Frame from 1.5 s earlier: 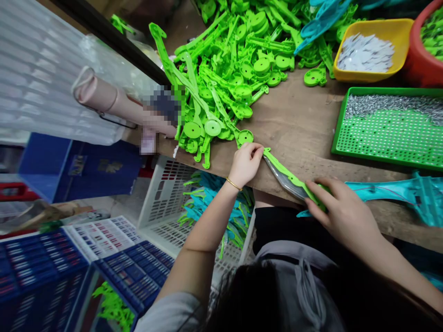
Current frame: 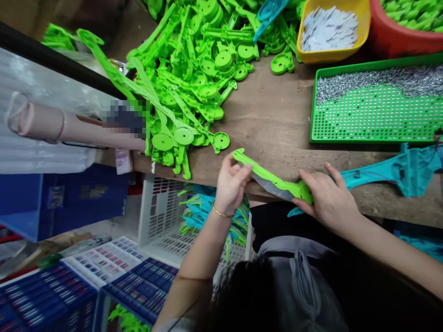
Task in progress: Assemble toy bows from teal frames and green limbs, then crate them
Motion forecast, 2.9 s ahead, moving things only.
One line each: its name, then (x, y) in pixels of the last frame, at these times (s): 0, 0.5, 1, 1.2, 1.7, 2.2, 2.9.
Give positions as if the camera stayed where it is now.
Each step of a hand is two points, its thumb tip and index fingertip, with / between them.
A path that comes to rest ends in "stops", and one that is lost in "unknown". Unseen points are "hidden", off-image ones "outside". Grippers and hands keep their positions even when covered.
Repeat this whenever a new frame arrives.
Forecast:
green plastic limb cover: (272, 179) (261, 177) (260, 174) (264, 177) (249, 168) (259, 175) (258, 177)
teal bow frame with green and silver limb: (367, 174) (371, 169) (365, 167) (367, 166) (352, 172) (357, 168) (367, 168)
left hand: (257, 167)/(248, 159) (277, 186)/(261, 176) (255, 171)/(250, 161) (237, 158)/(232, 156) (238, 161)/(231, 158) (238, 161)/(236, 156) (270, 182)/(264, 176)
right hand: (293, 197)/(298, 174) (276, 191)/(294, 187) (275, 192)/(292, 187) (277, 193)/(293, 190) (246, 171)/(250, 177) (269, 190)/(274, 187) (279, 193)/(287, 187)

